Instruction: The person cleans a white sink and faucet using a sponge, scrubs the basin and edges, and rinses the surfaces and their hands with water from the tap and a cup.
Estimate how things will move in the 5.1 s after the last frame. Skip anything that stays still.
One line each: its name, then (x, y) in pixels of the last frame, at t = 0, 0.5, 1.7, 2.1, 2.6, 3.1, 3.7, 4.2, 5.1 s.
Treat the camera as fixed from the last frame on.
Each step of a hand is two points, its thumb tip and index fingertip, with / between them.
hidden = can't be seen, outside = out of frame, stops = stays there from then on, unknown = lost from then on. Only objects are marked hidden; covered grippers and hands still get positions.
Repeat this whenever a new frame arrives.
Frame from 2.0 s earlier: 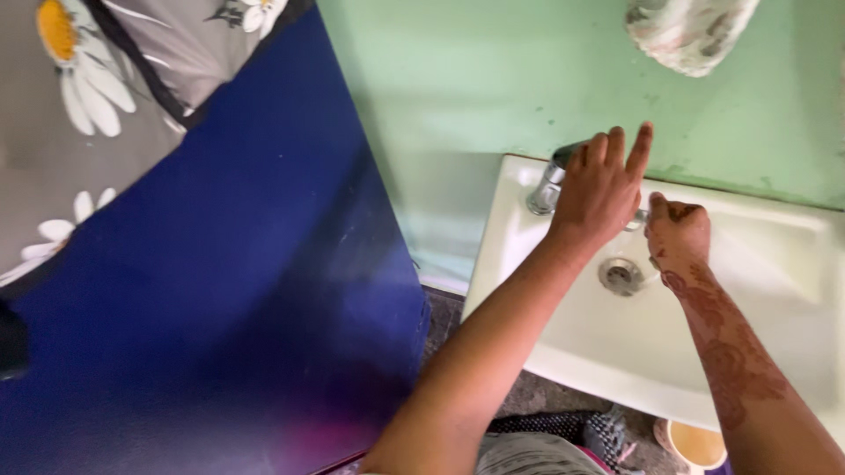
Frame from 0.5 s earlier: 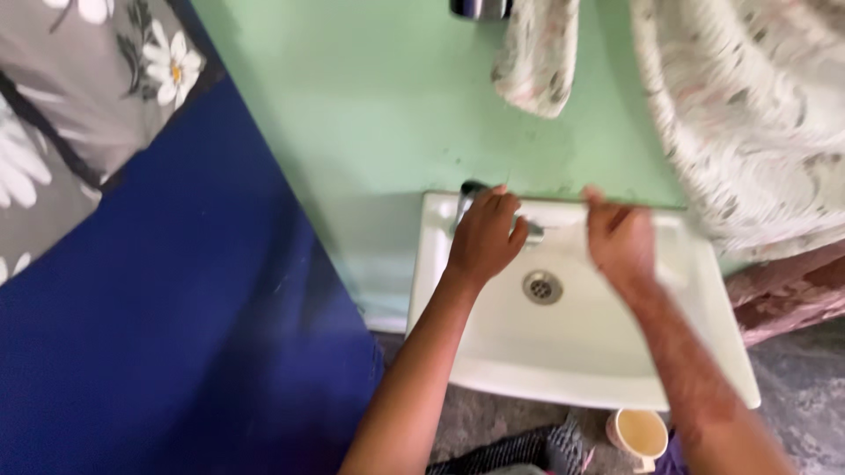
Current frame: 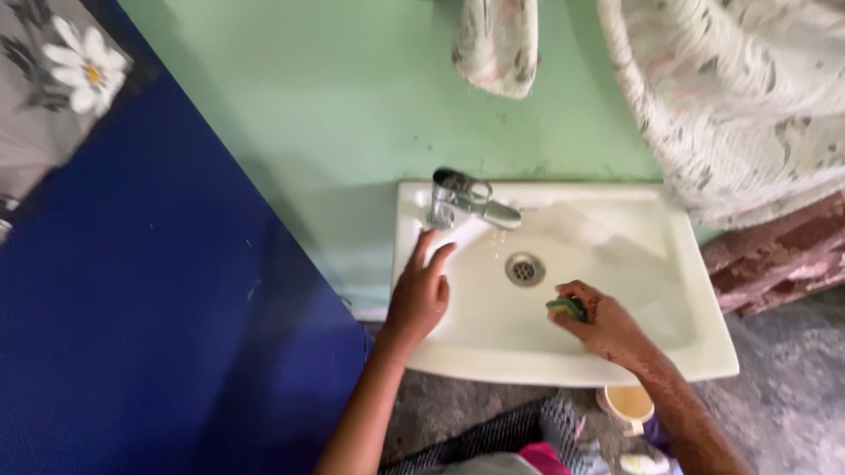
yellow-green sponge: (566, 309) (482, 361) (418, 190) (423, 316) (551, 343) (598, 326) (619, 324) (670, 289) (658, 189)
left hand: (440, 278)/(451, 245) (402, 281)/(406, 266) (372, 281)/(388, 273) (396, 264)/(400, 260) (441, 295)/(429, 277) (420, 299)/(420, 274) (419, 298)/(425, 281) stops
right hand: (549, 315)/(554, 301) (489, 376)/(476, 341) (404, 218)/(396, 198) (416, 359)/(411, 320) (574, 368)/(543, 337) (594, 339)/(598, 320) (619, 334)/(615, 318) (672, 303)/(677, 275) (649, 198)/(662, 184)

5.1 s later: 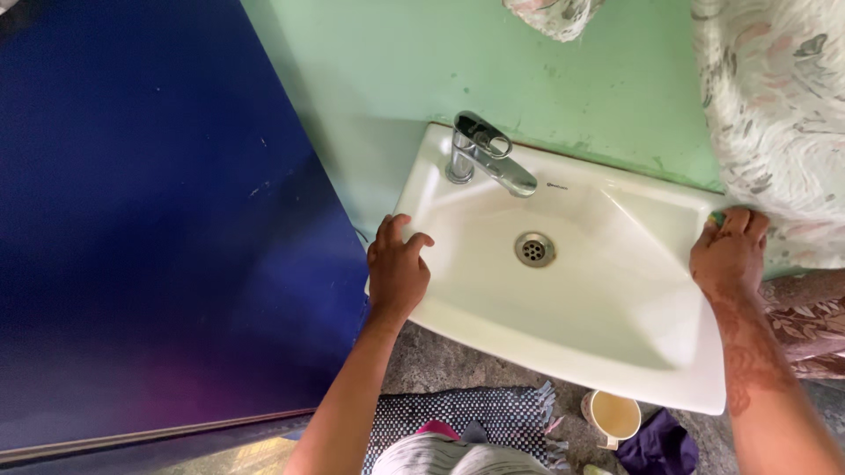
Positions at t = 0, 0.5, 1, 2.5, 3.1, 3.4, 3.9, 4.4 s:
yellow-green sponge: (720, 220) (709, 322) (701, 290) (747, 251) (715, 363) (698, 423) (559, 378) (358, 275)
left hand: (414, 257)/(428, 246) (418, 262)/(428, 252) (418, 264)/(428, 253) (418, 257)/(428, 246) (420, 258)/(425, 219) (423, 258)/(422, 222) (380, 269)/(381, 251) (344, 267)/(357, 262)
right hand: (706, 228)/(728, 216) (674, 334)/(729, 295) (682, 300)/(717, 270) (762, 231)/(722, 224) (748, 335)/(717, 328) (761, 404)/(729, 377) (617, 358)/(605, 342) (361, 275)/(365, 273)

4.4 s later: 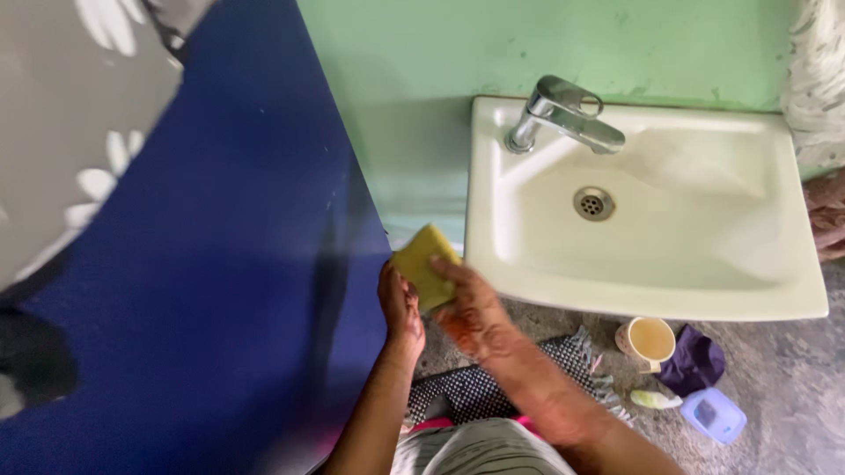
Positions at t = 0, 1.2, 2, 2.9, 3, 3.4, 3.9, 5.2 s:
yellow-green sponge: (428, 267) (621, 380) (736, 440) (651, 407) (649, 415) (662, 413) (724, 416) (642, 232)
left hand: (395, 263)/(404, 255) (458, 298)/(463, 295) (668, 376)/(660, 379) (629, 350)/(632, 344) (629, 351)/(632, 346) (629, 354)/(633, 349) (639, 367)/(642, 370) (484, 222)/(492, 214)
right hand: (438, 266)/(429, 264) (635, 400)/(623, 358) (753, 440)/(739, 433) (649, 416)/(655, 414) (645, 416)/(648, 415) (661, 415)/(668, 412) (735, 415)/(718, 401) (624, 240)/(633, 243)

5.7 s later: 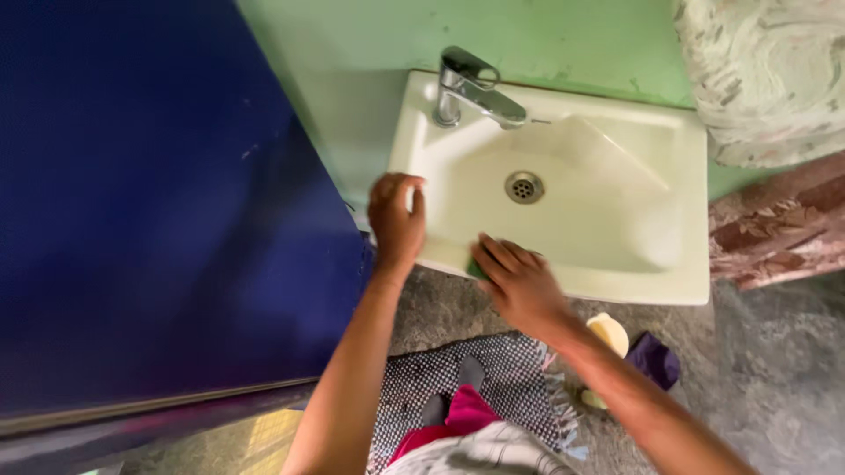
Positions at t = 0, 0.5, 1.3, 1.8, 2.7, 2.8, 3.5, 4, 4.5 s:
yellow-green sponge: (478, 267) (452, 255) (414, 262) (418, 174) (387, 194) (398, 147) (391, 147) (459, 245) hidden
left hand: (415, 192)/(417, 184) (394, 183)/(378, 179) (362, 205)/(369, 199) (348, 200)/(358, 192) (359, 160)/(371, 157) (363, 158)/(378, 154) (373, 152)/(388, 150) (407, 180)/(403, 160) (412, 196)/(417, 181)
right hand: (479, 285)/(476, 246) (454, 272)/(454, 244) (426, 297)/(395, 276) (418, 152)/(410, 167) (396, 225)/(382, 190) (395, 182)/(390, 143) (383, 185)/(391, 148) (463, 248)/(462, 221) (502, 232)/(506, 233)

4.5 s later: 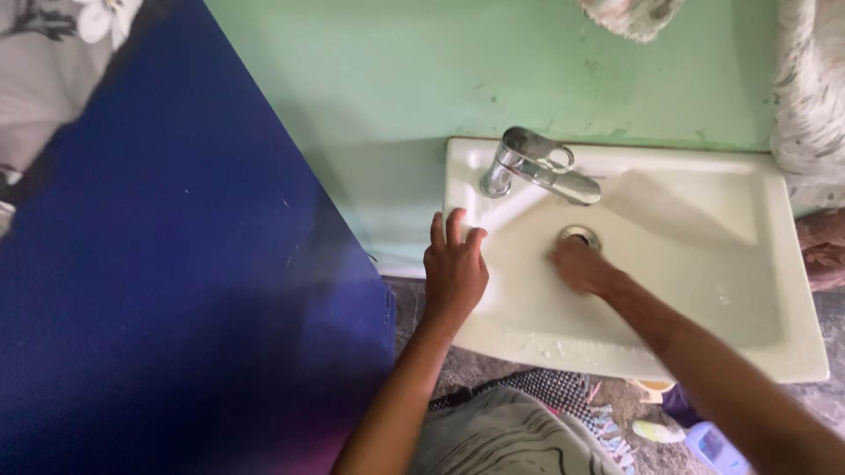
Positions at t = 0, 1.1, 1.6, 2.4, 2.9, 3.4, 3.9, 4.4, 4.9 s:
yellow-green sponge: hidden hidden hidden hidden (732, 308) (758, 225) (757, 223) (655, 205) (638, 216)
left hand: (477, 250)/(481, 234) (477, 255)/(482, 249) stops
right hand: (550, 260)/(552, 259) (602, 305)/(617, 303) (484, 314)/(493, 313) (487, 330)/(497, 316) (726, 318)/(749, 286) (730, 229)/(800, 191) (717, 241)/(775, 214) (642, 239)/(671, 191) (625, 233)/(641, 195)

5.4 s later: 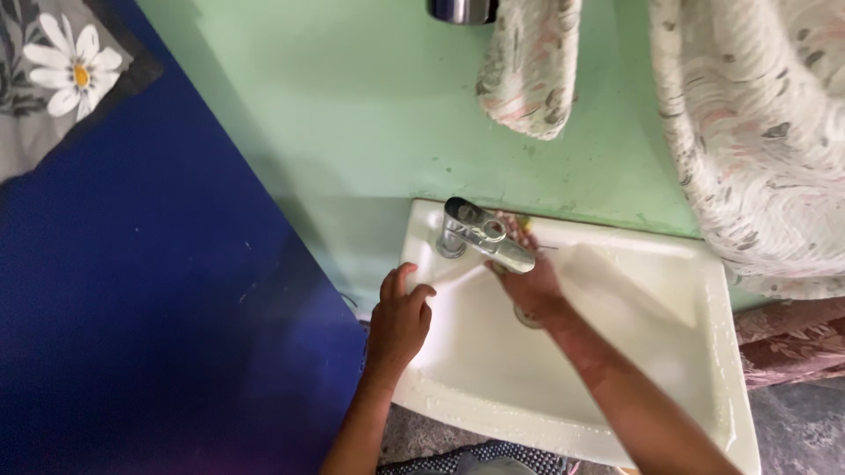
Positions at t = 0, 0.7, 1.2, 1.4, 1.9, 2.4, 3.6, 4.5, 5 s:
yellow-green sponge: (522, 228) (495, 206) (442, 269) (436, 272) (421, 280) (540, 244) (517, 309) (529, 327) (541, 326)
left hand: (424, 303)/(431, 295) (430, 305)/(433, 291) (410, 283)/(398, 250) (403, 275)/(395, 257) (386, 271)/(386, 259) (429, 290)/(411, 257) (414, 281)/(410, 260) (545, 365)/(537, 340) (519, 348)/(518, 337)
right hand: (492, 263)/(498, 228) (470, 250)/(470, 238) (430, 300)/(438, 257) (407, 263)/(417, 221) (413, 319)/(402, 278) (521, 286)/(518, 259) (493, 343)/(498, 302) (599, 352)/(593, 345) (592, 369)/(584, 352)

